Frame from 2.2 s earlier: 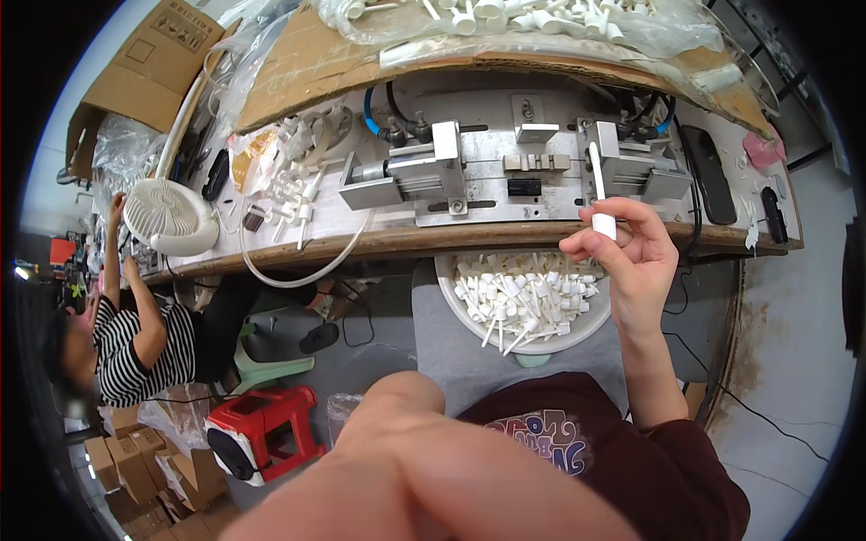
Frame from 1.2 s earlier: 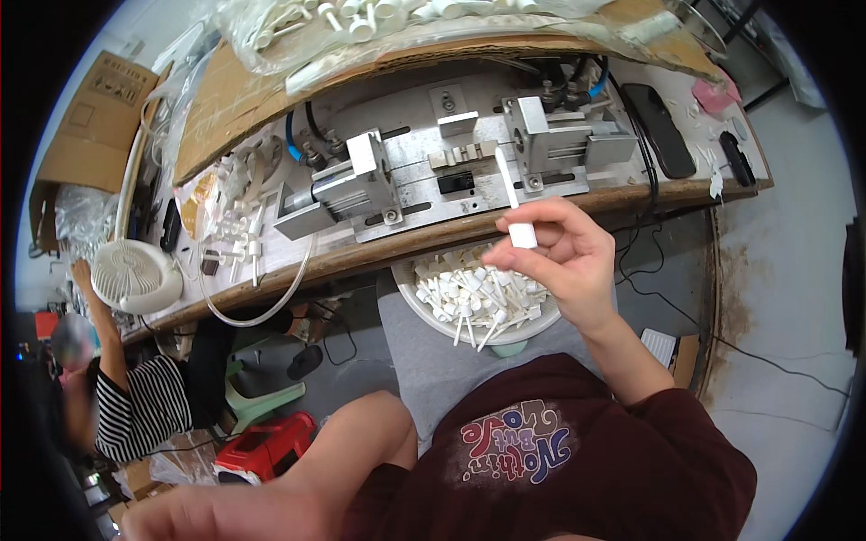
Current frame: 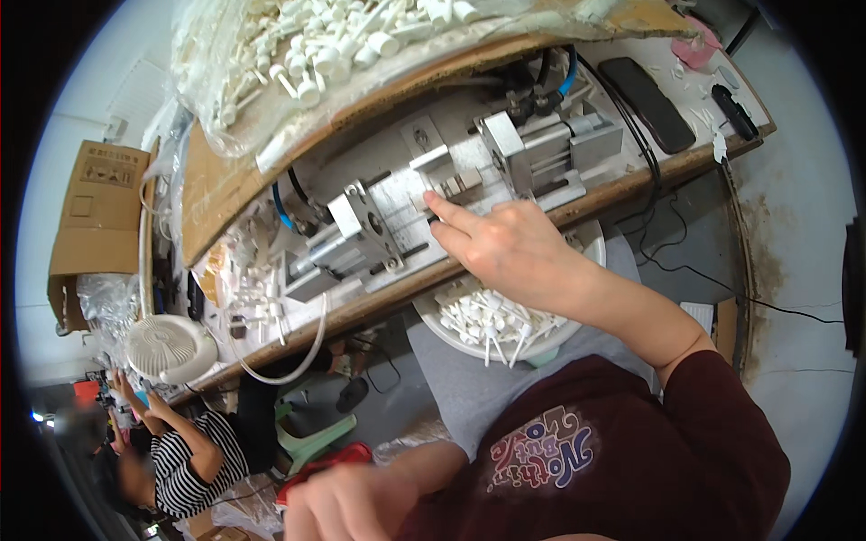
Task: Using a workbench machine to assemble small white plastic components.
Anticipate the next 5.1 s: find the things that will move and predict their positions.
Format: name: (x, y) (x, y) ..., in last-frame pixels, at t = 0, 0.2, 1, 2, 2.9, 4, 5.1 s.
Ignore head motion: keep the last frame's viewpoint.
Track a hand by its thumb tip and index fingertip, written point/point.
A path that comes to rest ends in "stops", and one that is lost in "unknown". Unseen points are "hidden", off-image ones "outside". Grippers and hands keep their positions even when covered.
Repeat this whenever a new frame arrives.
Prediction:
white plastic applicator cap: (424, 204) (442, 186) (436, 180) (432, 184) hidden hidden hidden
white plastic applicator cap: hidden hidden hidden hidden (434, 191) (448, 174) hidden
left hand: outside (216, 515)/(232, 519) unknown
right hand: (469, 243)/(455, 228) (471, 237)/(458, 222) (465, 245)/(455, 226) (474, 243)/(463, 231) (372, 30)/(365, 11) outside (504, 30)/(494, 47)

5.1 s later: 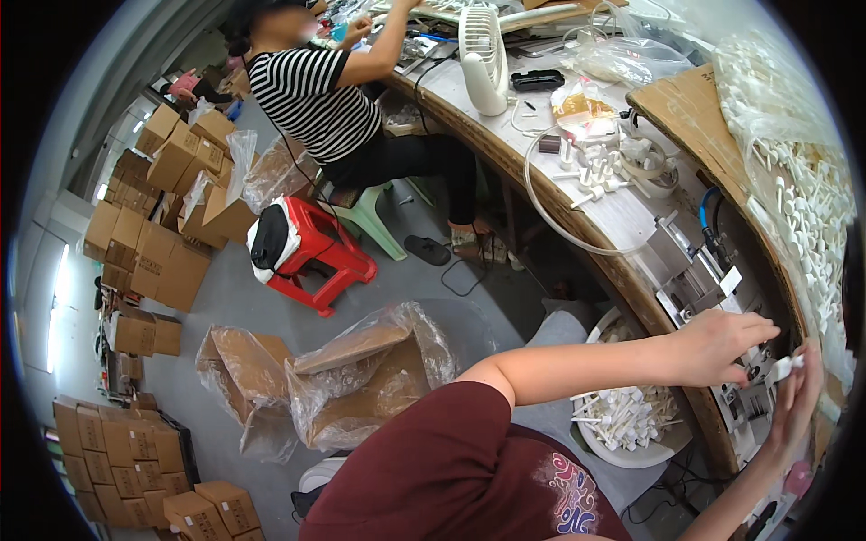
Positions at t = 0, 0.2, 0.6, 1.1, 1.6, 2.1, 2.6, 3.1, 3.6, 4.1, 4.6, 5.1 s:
white plastic applicator cap: (781, 371) (757, 387) (751, 362) (739, 346) (729, 334) (731, 328) hidden hidden hidden hidden hidden hidden
white plastic applicator cap: (794, 362) (770, 381) (768, 382) (794, 418) (766, 406) (758, 383) (729, 335) (734, 328) hidden hidden hidden hidden
white plastic applicator cap: hidden hidden hidden hidden hidden hidden hidden (797, 268) (730, 329) (731, 330) hidden hidden
white plastic applicator cap: hidden hidden hidden hidden hidden hidden hidden hidden hidden (824, 257) (786, 351) (723, 382)
left hand: (743, 373)/(756, 351) (743, 388)/(761, 368) (724, 398)/(741, 374) (715, 377)/(730, 371) (700, 367)/(716, 357) (698, 365)/(715, 353) (786, 246)/(790, 214) (780, 293)/(798, 276) (697, 363)/(714, 351) (699, 365)/(714, 353) (716, 376)/(730, 375) (726, 349)/(736, 329)
right hand: (815, 351)/(805, 344) (790, 355)/(780, 364) (792, 373)/(787, 361) (794, 438)/(802, 396) (748, 425)/(769, 406) (736, 403)/(757, 388) (698, 377)/(712, 365) (705, 368)/(714, 362) (796, 255)/(807, 257) (819, 260)/(826, 253) (784, 354)/(803, 347) (715, 383)/(745, 359)

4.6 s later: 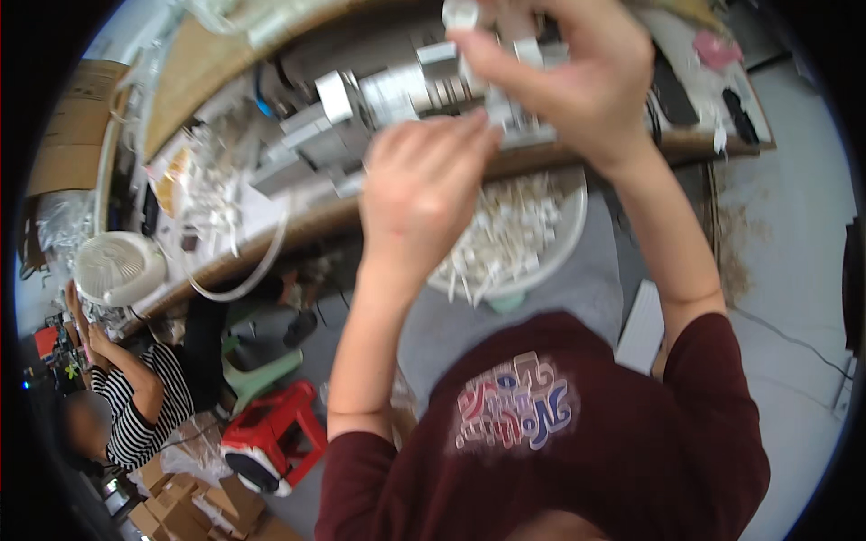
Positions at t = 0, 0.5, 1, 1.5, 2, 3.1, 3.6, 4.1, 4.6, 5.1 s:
white plastic applicator cap: (463, 27) (455, 174) (471, 115) (445, 124) (430, 98) hidden hidden hidden hidden hidden
white plastic applicator cap: hidden hidden (362, 156) (345, 159) (356, 152) (440, 156) (431, 92) (456, 154) hidden hidden
white plastic applicator cap: hidden hidden (360, 145) (344, 139) (357, 135) (374, 171) (381, 150) (420, 149) (432, 95) (460, 151)
left hand: (471, 151)/(480, 129) (415, 142)/(411, 103) (362, 171)/(334, 130) (339, 174)/(311, 133) (352, 168)/(324, 129) (390, 200)/(358, 165) (402, 192)/(378, 152) (422, 162)/(419, 124) (452, 153)/(446, 127) (461, 172)/(453, 140)
right hand: (472, 30)/outside (459, 178)/(421, 133) (471, 161)/(470, 125) (442, 168)/(438, 140) (446, 159)/(443, 136) (447, 173)/(441, 144) (445, 155)/(453, 140) (466, 179)/(464, 148) (510, 266)/(508, 244) (452, 253)/(454, 242)

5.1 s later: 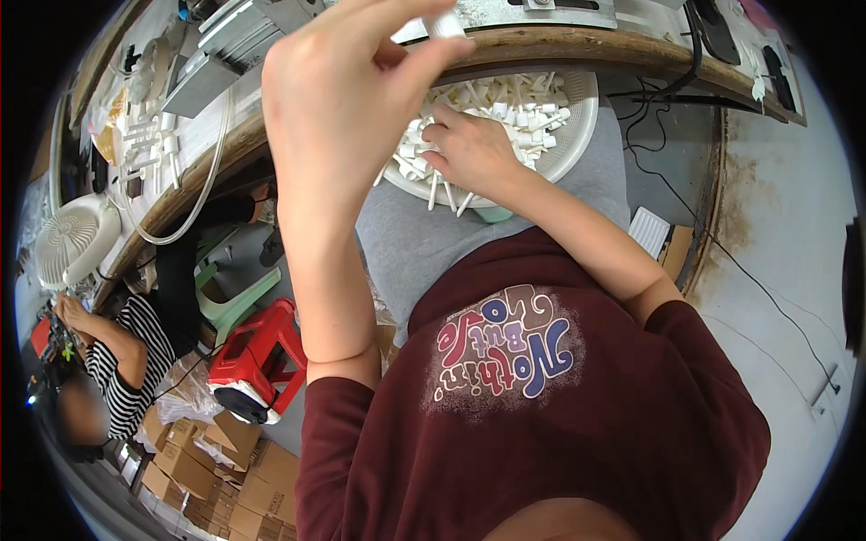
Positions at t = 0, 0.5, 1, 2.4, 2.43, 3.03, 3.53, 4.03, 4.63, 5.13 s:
white plastic applicator cap: hidden (496, 137) (475, 214) (427, 148) (427, 144) (256, 179) (291, 138) (314, 81) outside outside
left hand: (444, 48)/(433, 8) (450, 182)/(445, 132) (488, 240)/(485, 191) (449, 206)/(441, 182) (450, 205)/(443, 179) (321, 187)/(253, 175) (350, 170)/(293, 142) (375, 127)/(323, 84) (429, 40)/(423, 0) (432, 40)/(423, 6)
right hand: (433, 156)/(436, 143) (489, 145)/(488, 138) (515, 117)/(495, 119) (483, 157)/(459, 149) (485, 156)/(458, 147) (450, 160)/(434, 130) (420, 173)/(404, 171) (469, 121)/(453, 113) (462, 175)/(458, 159) (474, 175)/(475, 158)

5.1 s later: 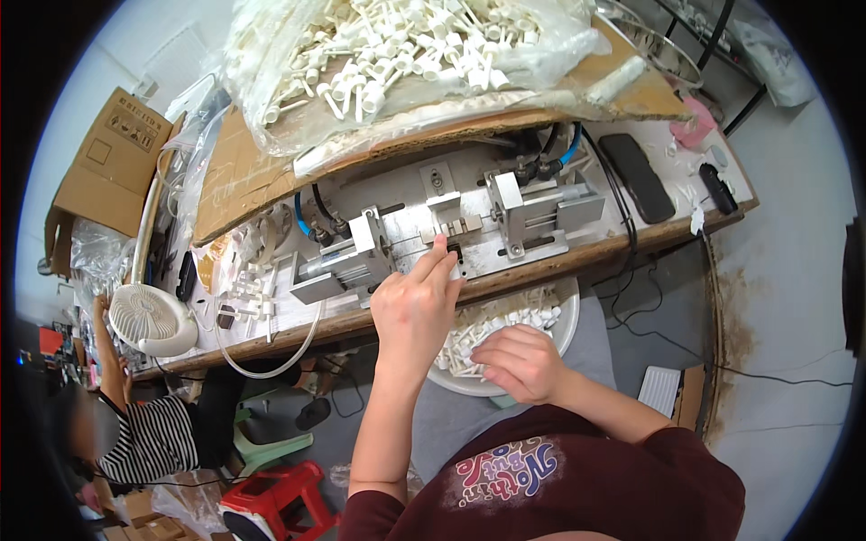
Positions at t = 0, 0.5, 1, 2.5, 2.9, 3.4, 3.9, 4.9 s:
white plastic applicator cap: hidden hidden hidden (470, 276) (447, 258) (439, 224) (451, 274) hidden
white plastic applicator cap: hidden hidden hidden (472, 206) (554, 216) (521, 280) (473, 294) (448, 230)
white plastic applicator cap: hidden hidden hidden (499, 216) (552, 192) (549, 285) (496, 286) (486, 278)
left hand: (457, 283)/(451, 261) (504, 371)/(493, 330) (529, 389)/(534, 362) (467, 313)/(465, 274) (460, 288)/(450, 268) (457, 280)/(448, 261) (473, 327)/(469, 293) (467, 290)/(461, 271)
right hand: (482, 370)/(483, 359) (508, 65)/(485, 42) (483, 65)/(461, 56) (451, 245)/(456, 255) (513, 215)/(496, 205) (503, 274)/(502, 254) (489, 275)/(479, 260) (496, 311)/(491, 290)

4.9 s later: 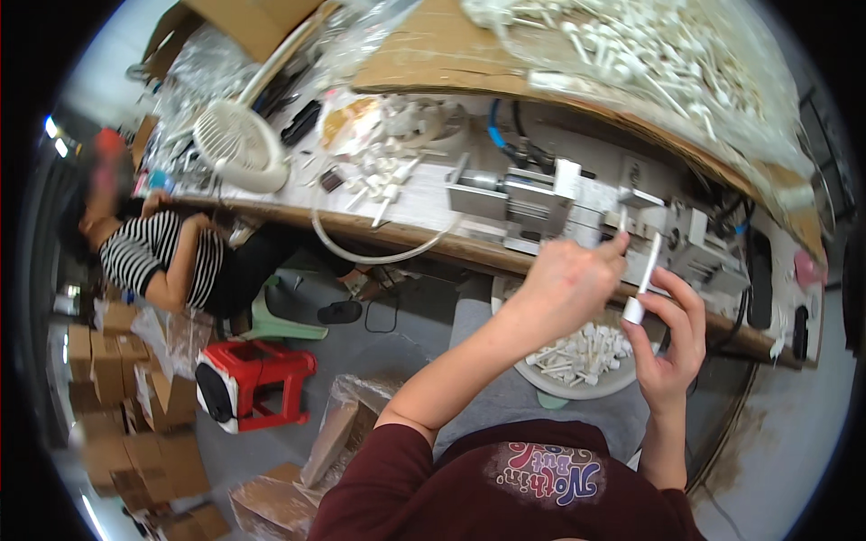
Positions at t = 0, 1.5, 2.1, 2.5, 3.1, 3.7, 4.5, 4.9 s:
white plastic applicator cap: (641, 287) (614, 242) hidden hidden hidden hidden hidden hidden
round basin of white parts: (575, 349) (575, 349) (568, 335) (575, 326) (574, 323) (571, 321) (584, 340) (627, 353)
left hand: (609, 286)/(614, 265) (520, 383)/(541, 364) (501, 307)/(475, 275) (502, 328)/(480, 295) (515, 322)/(486, 295) (525, 351)/(528, 334) (579, 361)/(601, 314) (612, 90)/(616, 67)
right hand: (630, 320)/(644, 300) (610, 276)/(616, 261) (579, 364)/(588, 346) (553, 395)/(559, 368) (550, 400)/(549, 381) (557, 395)/(556, 379) (543, 395)/(550, 370) (707, 235)/(726, 202)

